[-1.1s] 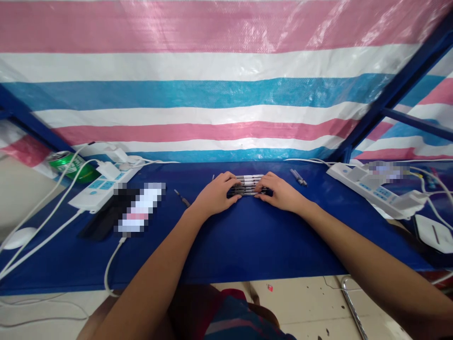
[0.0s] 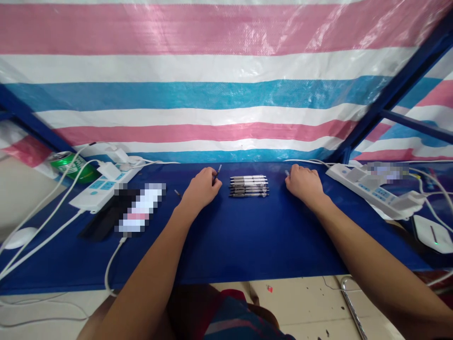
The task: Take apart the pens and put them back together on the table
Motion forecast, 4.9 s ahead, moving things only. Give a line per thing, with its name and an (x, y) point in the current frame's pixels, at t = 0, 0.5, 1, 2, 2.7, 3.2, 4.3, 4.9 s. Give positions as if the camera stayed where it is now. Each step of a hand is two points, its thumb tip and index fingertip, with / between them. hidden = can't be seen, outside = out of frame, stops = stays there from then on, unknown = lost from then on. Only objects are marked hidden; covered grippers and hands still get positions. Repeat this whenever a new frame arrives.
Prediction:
clear gel pen: (287, 174) (265, 174) (250, 183) (249, 182) (250, 183) (250, 184) (249, 197) (249, 197)
clear gel pen: (299, 182) (299, 182) (299, 182) (299, 182) (299, 182) (299, 182) (299, 182) (289, 175)
black pen grip with refill: (217, 175) (235, 176) hidden hidden hidden hidden hidden hidden
black pen grip with refill: (178, 193) (178, 193) (178, 193) (178, 193) (178, 193) (178, 193) (178, 193) (187, 203)
left hand: (217, 181)/(217, 178) (231, 181)/(237, 179) (239, 188)/(245, 186) (244, 186)/(245, 177) (245, 189)/(244, 174) (244, 191)/(245, 181) (239, 199)/(245, 185) (195, 185)/(182, 185)
right hand: (291, 178)/(294, 174) (270, 177)/(266, 174) (261, 186)/(255, 184) (260, 183)/(259, 184) (259, 183)/(258, 184) (259, 184)/(259, 186) (256, 201)/(256, 198) (276, 178)/(276, 169)

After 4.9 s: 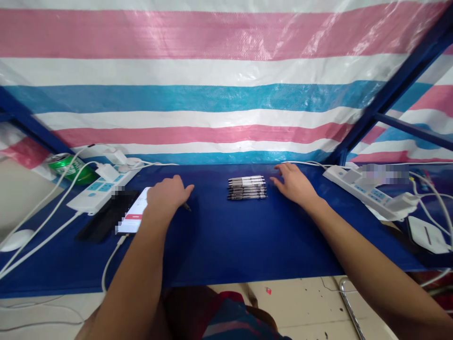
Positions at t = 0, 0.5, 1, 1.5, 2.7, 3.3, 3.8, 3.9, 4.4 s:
clear gel pen: (285, 177) (282, 174) (248, 181) (246, 181) (245, 187) (245, 187) (247, 201) stops
black pen grip with refill: (185, 205) (207, 181) (232, 182) hidden hidden hidden hidden hidden hidden
left hand: (194, 187)/(180, 187) (210, 187)/(210, 184) (230, 194)/(242, 186) (231, 194)/(242, 187) (241, 195)/(242, 181) (241, 195)/(242, 180) (241, 204)/(245, 188) (242, 204)/(244, 183) (260, 208)/(250, 173)
right hand: (274, 180)/(274, 171) (282, 177)/(279, 174) (259, 188)/(251, 183) (260, 188)/(251, 184) (254, 190)/(251, 191) (254, 191)/(250, 190) (254, 206)/(254, 202) (254, 206)/(254, 200) (269, 171)/(266, 169)

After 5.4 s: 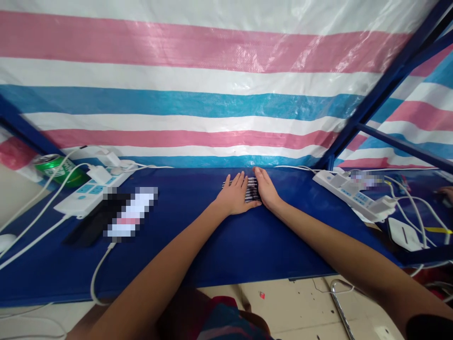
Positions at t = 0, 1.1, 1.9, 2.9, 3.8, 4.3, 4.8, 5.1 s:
white pen barrel: (251, 178) (243, 181) (244, 176) (243, 178) (244, 177) (249, 171) (247, 177) (253, 165)
left hand: (262, 204)/(250, 178) (229, 183)/(229, 180) (233, 180)/(234, 177) (231, 176)/(230, 184) (234, 180)/(234, 179) (225, 177)/(225, 175) (227, 182)/(234, 179) (222, 174)/(220, 163)

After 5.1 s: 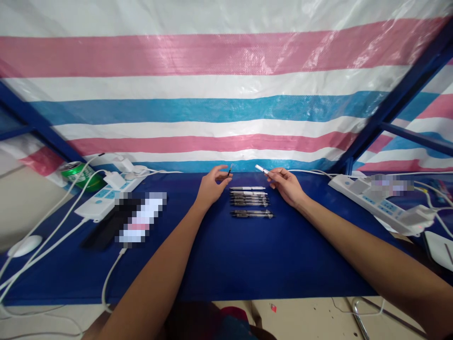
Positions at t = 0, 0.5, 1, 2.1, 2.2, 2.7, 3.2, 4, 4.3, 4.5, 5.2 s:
white pen barrel: (263, 170) (267, 170) (269, 179) hidden hidden (297, 192) stops
grey pen grip with refill: (229, 172) (224, 173) (211, 181) (188, 194) stops
left hand: (231, 179)/(229, 168) (227, 175)/(226, 159) (213, 181)/(215, 173) (235, 188)/(240, 184) (237, 189)/(243, 186) (234, 188)/(245, 184) (241, 186)/(251, 183) (248, 194)/(254, 189) stops
right hand: (270, 175)/(271, 175) (270, 176)/(269, 173) (270, 184)/(273, 186) (292, 181)/(299, 188) (292, 179)/(296, 185) (268, 193)/(260, 185) (266, 193)/(263, 180) (268, 190)/(264, 189) stops

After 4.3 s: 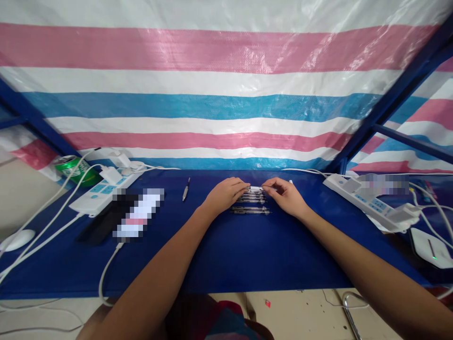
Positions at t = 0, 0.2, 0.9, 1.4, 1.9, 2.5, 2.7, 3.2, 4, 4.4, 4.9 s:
white pen barrel: (258, 189) (257, 189) (258, 187) (260, 192) (269, 183) (296, 174) (297, 182) (287, 183) (289, 183) (289, 182) (285, 185)
grey pen grip with refill: hidden hidden hidden hidden (240, 185) (206, 178) (203, 182) (197, 177) (184, 196) (186, 195) (187, 194)
left hand: (245, 191)/(252, 187) (246, 191)/(252, 186) (245, 191)/(250, 186) (244, 195)/(247, 191) (236, 189)/(239, 185) (210, 181)/(208, 171) (204, 185)/(199, 174) (201, 183)/(190, 175) (199, 178)/(202, 173) (195, 182)/(198, 176) (203, 178)/(204, 174)
right hand: (264, 189)/(263, 186) (263, 190)/(261, 186) (264, 190)/(261, 185) (261, 195)/(260, 193) (271, 186)/(270, 182) (292, 178)/(295, 170) (292, 182)/(296, 179) (286, 183)/(293, 184) (285, 184)/(293, 183) (285, 184)/(293, 183) (283, 186)/(286, 182)

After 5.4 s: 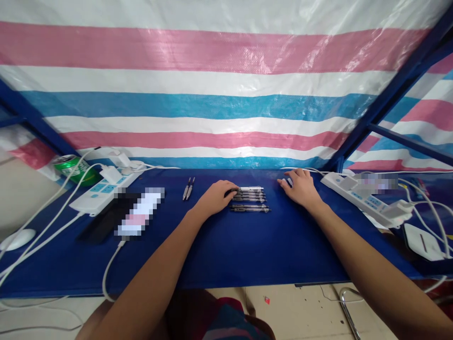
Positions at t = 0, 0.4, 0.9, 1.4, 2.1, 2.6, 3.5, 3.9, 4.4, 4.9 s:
white pen barrel: (253, 189) (251, 189) (258, 187) (254, 189) (257, 189) (256, 192) (265, 185) (265, 176) (269, 173) (296, 169)
grey pen grip with refill: hidden hidden hidden hidden hidden hidden (240, 187) (231, 176) (210, 183) (192, 188)
left hand: (236, 193)/(241, 191) (235, 192)/(240, 193) (237, 189)/(243, 185) (242, 192)/(248, 190) (241, 193)/(246, 190) (242, 193)/(247, 190) (237, 189)/(241, 186) (230, 183)/(232, 177) (212, 182)/(207, 176) (236, 191)/(237, 188)
right hand: (280, 181)/(284, 175) (262, 195)/(253, 187) (261, 191)/(259, 185) (262, 190)/(261, 188) (262, 190)/(261, 188) (262, 190)/(259, 188) (265, 189)/(265, 184) (270, 182)/(270, 176) (274, 179)/(272, 172) (299, 175)/(298, 172)

